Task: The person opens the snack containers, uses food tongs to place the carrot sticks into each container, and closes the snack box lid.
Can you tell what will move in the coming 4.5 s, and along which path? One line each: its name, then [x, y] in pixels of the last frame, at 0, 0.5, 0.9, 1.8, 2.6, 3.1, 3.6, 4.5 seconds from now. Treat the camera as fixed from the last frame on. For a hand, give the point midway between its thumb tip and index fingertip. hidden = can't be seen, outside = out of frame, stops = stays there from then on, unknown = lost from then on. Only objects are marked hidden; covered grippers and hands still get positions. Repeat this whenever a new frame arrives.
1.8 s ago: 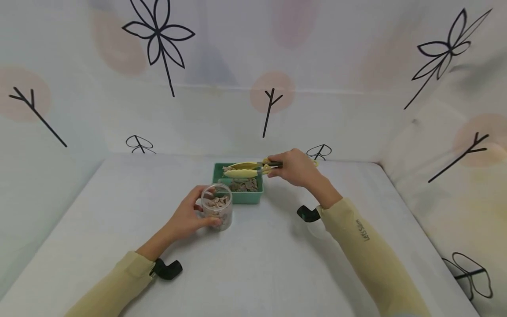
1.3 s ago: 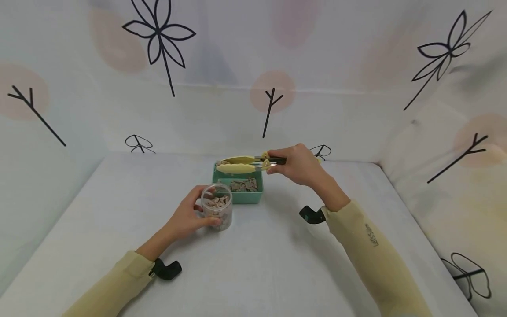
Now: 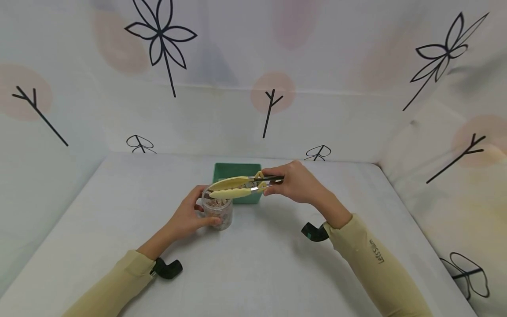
yellow food tongs: [250, 184] [258, 174] [270, 173] [260, 176] [264, 167] [262, 164] [252, 184] [262, 177]
right hand: [269, 184] [277, 175] [282, 172] [269, 178] [278, 169] [279, 167] [271, 185] [278, 179]

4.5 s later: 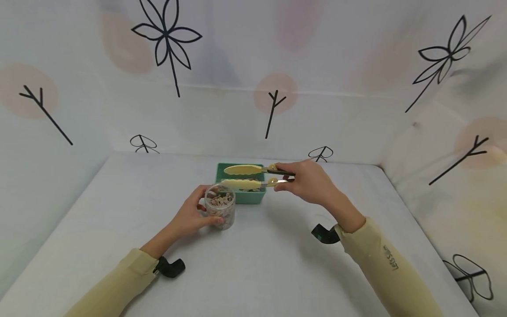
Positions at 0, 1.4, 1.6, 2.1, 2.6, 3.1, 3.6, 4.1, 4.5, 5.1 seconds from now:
yellow food tongs: [265, 177] [262, 179] [262, 179] [262, 176] [263, 167] [256, 182] [258, 185] [289, 179] [311, 183] [331, 191]
right hand: [281, 179] [273, 185] [272, 182] [272, 177] [277, 168] [275, 182] [276, 186] [306, 182] [326, 187] [347, 196]

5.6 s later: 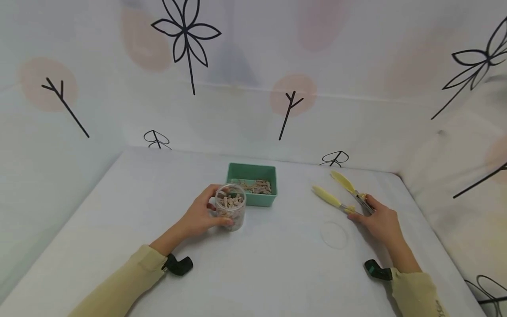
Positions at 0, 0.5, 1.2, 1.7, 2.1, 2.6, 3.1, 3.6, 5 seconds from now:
clear plastic snack jar: [231, 208] [230, 208] [230, 208] [230, 208] [230, 208] [231, 209] [237, 217] [247, 225] [246, 229]
clear round plastic lid: [334, 235] [334, 235] [334, 235] [332, 233] [332, 233] [315, 222] [299, 221] [278, 225] [264, 230]
left hand: [236, 206] [237, 206] [237, 205] [236, 206] [237, 205] [237, 205] [244, 216] [259, 227] [263, 232]
right hand: [367, 206] [371, 208] [338, 222] [332, 239] [331, 238] [317, 222] [299, 222] [281, 225] [270, 231]

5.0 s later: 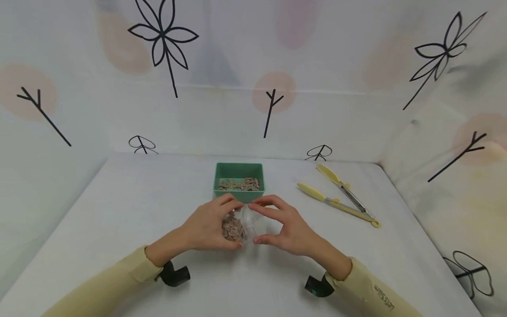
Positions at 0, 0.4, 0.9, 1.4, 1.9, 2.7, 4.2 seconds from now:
right hand: [258, 225] [260, 225] [259, 225] [264, 215] [260, 217] [256, 216] [256, 230]

